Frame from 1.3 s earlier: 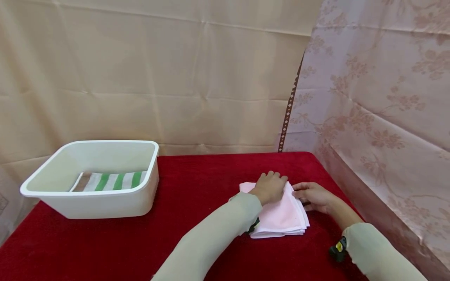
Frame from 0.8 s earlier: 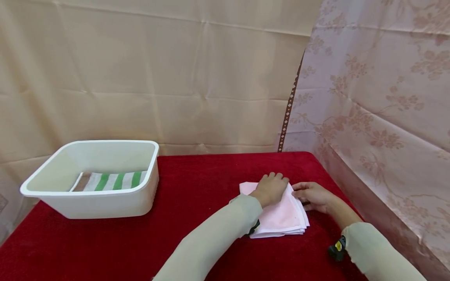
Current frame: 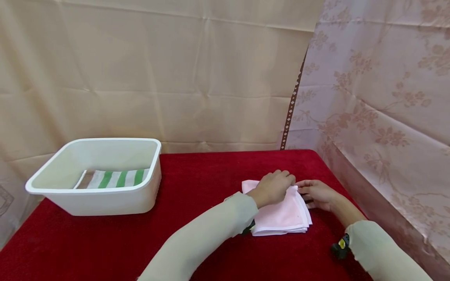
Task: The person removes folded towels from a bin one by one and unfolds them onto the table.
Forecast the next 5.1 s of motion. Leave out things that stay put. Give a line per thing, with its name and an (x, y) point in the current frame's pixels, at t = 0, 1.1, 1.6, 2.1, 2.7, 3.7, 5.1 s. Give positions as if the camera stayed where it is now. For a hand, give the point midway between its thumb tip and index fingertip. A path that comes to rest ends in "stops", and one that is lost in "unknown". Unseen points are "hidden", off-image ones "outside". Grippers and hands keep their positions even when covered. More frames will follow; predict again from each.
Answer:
pink towel: (279, 210) (278, 211) (278, 210) (273, 209) (256, 210) (257, 210) (249, 209)
left hand: (290, 187) (278, 194) (262, 197) (234, 195) (203, 197) (205, 201) (196, 207)

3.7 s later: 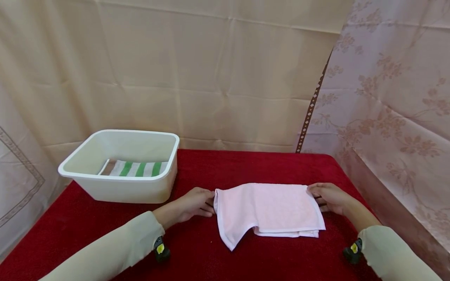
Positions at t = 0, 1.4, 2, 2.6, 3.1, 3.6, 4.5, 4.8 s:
pink towel: (269, 211) (261, 209) stops
left hand: (219, 198) (210, 203) (208, 204) (207, 204) (206, 205) (209, 198) (217, 234) (217, 234)
right hand: (308, 191) (305, 195) (305, 205) (307, 206) (310, 210) (312, 202) (311, 231) (315, 232)

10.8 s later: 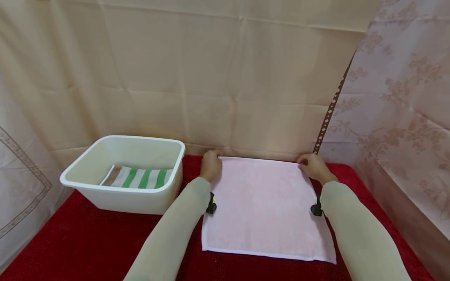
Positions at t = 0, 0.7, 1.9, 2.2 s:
left hand: (221, 157) (217, 157) (231, 143) (238, 141)
right hand: (298, 165) (300, 165) (307, 159) (303, 155)

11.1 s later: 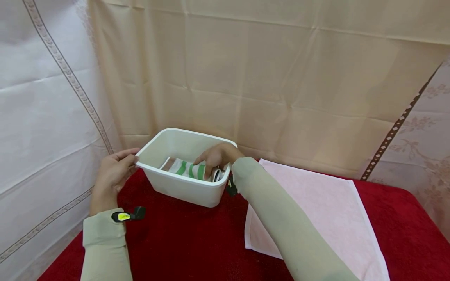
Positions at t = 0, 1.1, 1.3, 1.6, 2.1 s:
right hand: (200, 172) (198, 170) (199, 169) (201, 167) (202, 157)

